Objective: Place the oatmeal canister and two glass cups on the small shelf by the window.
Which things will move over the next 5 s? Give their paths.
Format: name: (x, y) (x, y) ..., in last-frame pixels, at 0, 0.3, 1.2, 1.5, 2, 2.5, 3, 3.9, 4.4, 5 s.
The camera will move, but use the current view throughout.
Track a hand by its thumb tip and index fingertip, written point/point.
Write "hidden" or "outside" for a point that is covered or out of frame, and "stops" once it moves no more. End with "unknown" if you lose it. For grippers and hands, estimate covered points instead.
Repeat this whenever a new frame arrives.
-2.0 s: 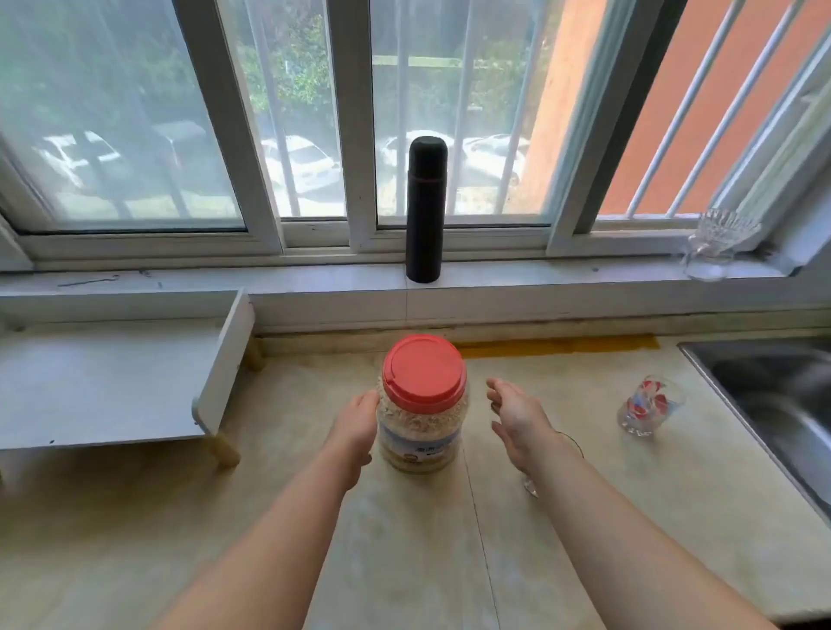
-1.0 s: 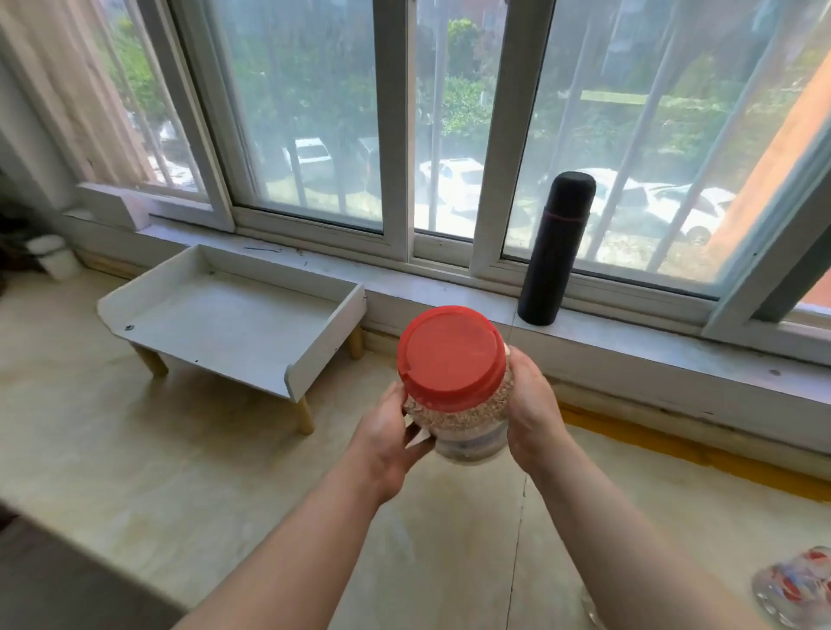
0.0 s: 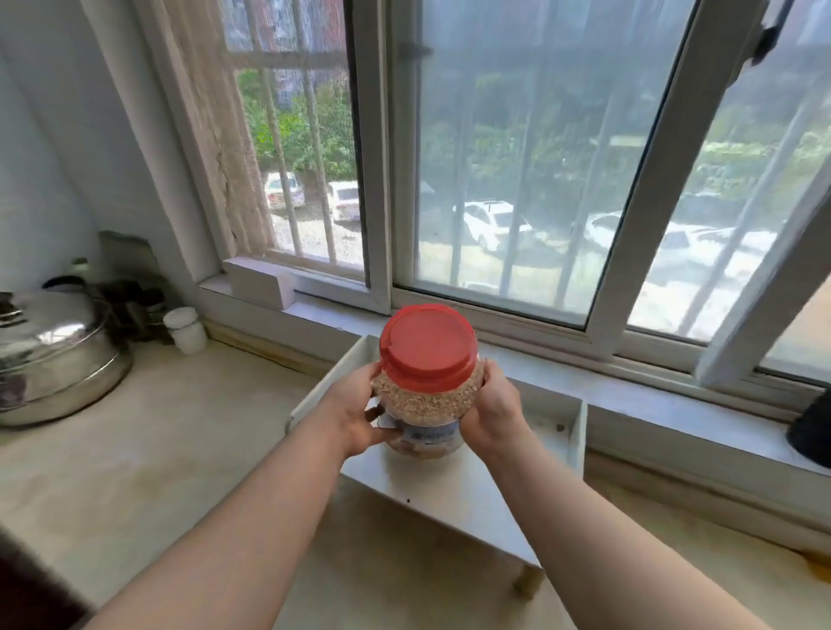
oatmeal canister with red lid: (427, 382) (406, 379) (383, 359) stops
glass cup with red and blue pattern: outside outside outside outside outside outside outside outside outside (613, 433)
glass cup with red and blue pattern: outside outside outside outside outside outside outside outside outside (739, 455)
left hand: (391, 360)/(402, 370) (365, 349)/(376, 359) (428, 383)/(436, 388) (605, 433)/(627, 441) outside outside outside outside outside (653, 451)/(598, 393)
right hand: (471, 366)/(452, 365) (441, 359)/(424, 355) (527, 382)/(509, 385) (735, 459)/(686, 444) outside outside outside outside outside (754, 478)/(804, 430)

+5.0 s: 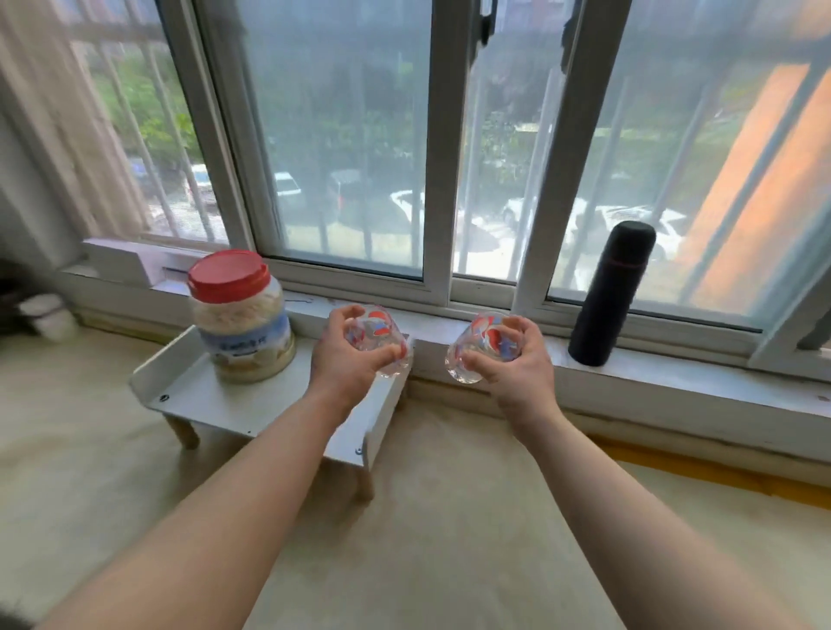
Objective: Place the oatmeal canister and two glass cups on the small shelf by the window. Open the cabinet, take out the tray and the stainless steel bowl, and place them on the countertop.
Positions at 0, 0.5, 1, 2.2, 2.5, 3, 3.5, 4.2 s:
glass cup with red and blue pattern: (378, 339) (329, 334) (336, 338) (349, 339) stops
glass cup with red and blue pattern: (480, 348) (409, 327) (382, 338) stops
left hand: (399, 347)/(365, 309) (341, 341)/(324, 308) (340, 345)/(333, 309) (356, 344)/(342, 302) (354, 336)/(330, 298) (408, 336)/(395, 311) (615, 547)/(595, 509) outside
right hand: (462, 354)/(500, 318) (383, 325)/(420, 300) (359, 337)/(388, 310) (369, 344)/(407, 319) (379, 345)/(418, 317) (469, 363)/(517, 342) (701, 590)/(734, 541) outside

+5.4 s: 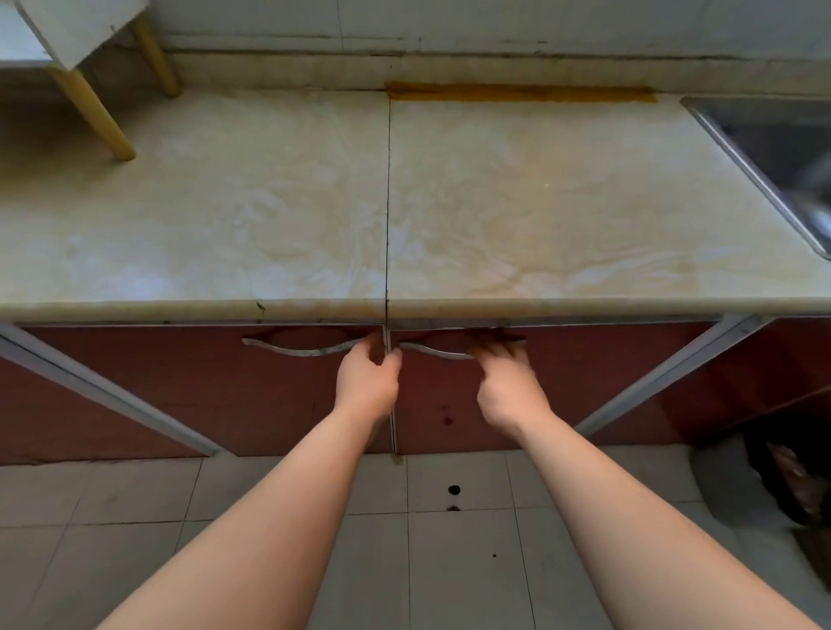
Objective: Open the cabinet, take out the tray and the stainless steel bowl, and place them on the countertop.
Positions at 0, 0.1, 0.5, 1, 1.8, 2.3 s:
red cabinet door with metal handle: (519, 383) (526, 385) (533, 406) (561, 455) (652, 519) (710, 549)
left hand: (396, 346)/(378, 332) (394, 341)/(372, 327) (409, 388)/(413, 388) (493, 517)/(486, 531) (732, 526)/(705, 507) (823, 508)/(735, 440)
right hand: (495, 381)/(468, 338) (504, 382)/(471, 352) (520, 417)/(491, 401) (567, 489)/(552, 481) (733, 595)/(746, 604) outside

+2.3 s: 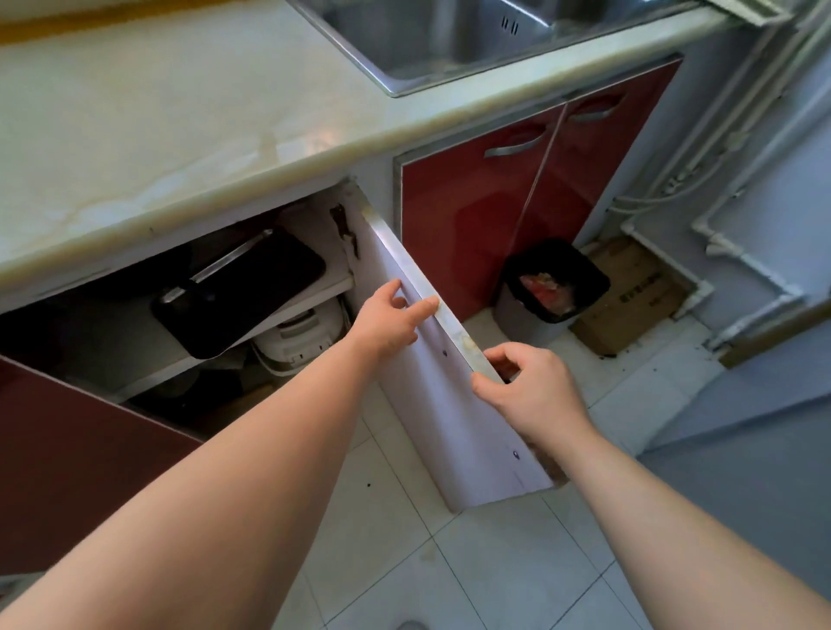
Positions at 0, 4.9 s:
red cabinet door with metal handle: (441, 377) (497, 302)
rectangular stainless steel tray: (239, 292) (261, 293)
left hand: (440, 300)/(397, 281) (160, 301)/(159, 293)
right hand: (475, 376)/(475, 370) (294, 287)/(300, 289)

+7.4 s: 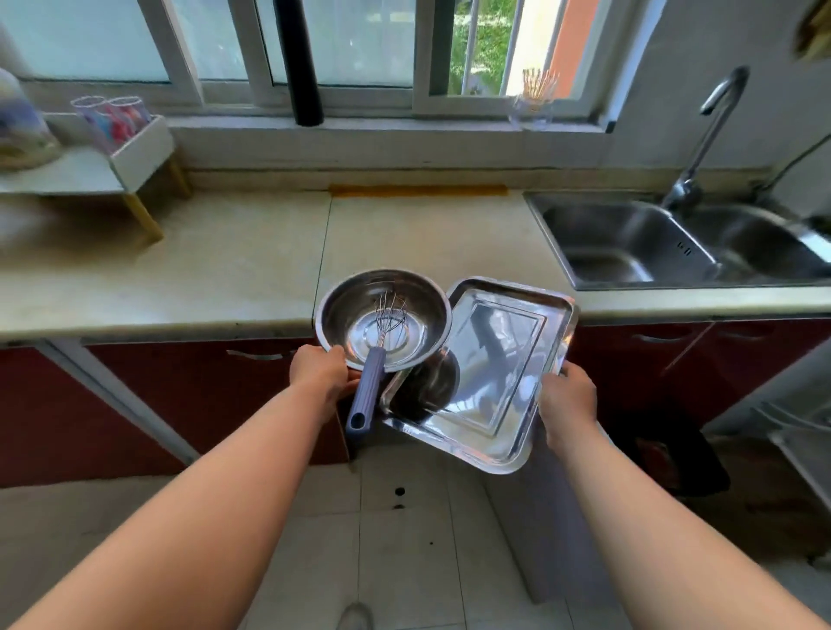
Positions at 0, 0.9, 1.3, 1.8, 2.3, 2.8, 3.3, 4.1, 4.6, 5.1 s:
red cabinet door with metal handle: (552, 513) (552, 513) (552, 513) (552, 513) (552, 513) (552, 513) (552, 513) (537, 470) (496, 453) (457, 441)
rectangular stainless steel tray: (483, 374) (411, 250) stops
stainless steel bowl with whisk: (383, 320) (354, 222) (369, 236) (371, 235) (367, 229) stops
left hand: (339, 352)/(348, 354) (315, 234)/(321, 241) (331, 240)/(330, 249) (336, 241)/(337, 251) (330, 237)/(331, 242) (353, 227)/(362, 222) (470, 312)/(478, 309) (573, 468)/(573, 464) (503, 494)/(508, 489) (384, 453)/(387, 464)
right hand: (538, 373)/(530, 364) (428, 261)/(424, 253) (419, 256)/(419, 250) (422, 264)/(417, 260) (426, 269)/(434, 273) (448, 270)/(458, 265) (564, 351)/(560, 340) (615, 474)/(622, 466) (541, 484)/(514, 466) (447, 435)/(438, 423)

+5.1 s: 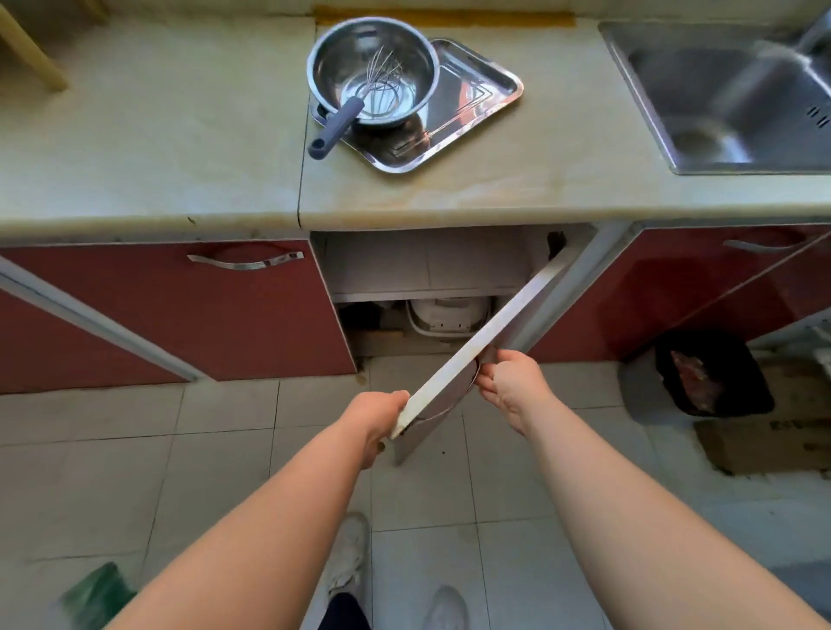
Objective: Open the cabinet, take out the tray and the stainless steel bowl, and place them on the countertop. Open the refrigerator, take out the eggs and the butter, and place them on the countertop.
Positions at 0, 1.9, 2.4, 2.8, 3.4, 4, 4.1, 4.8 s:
red cabinet door with metal handle: (474, 357) (460, 336) (460, 336) (460, 336) (460, 336) hidden hidden hidden
left hand: (405, 397)/(408, 409) (347, 250)/(350, 243) (515, 160)/(523, 168) outside unknown
right hand: (485, 375)/(472, 359) (425, 270)/(427, 250) (634, 185)/(620, 170) outside unknown

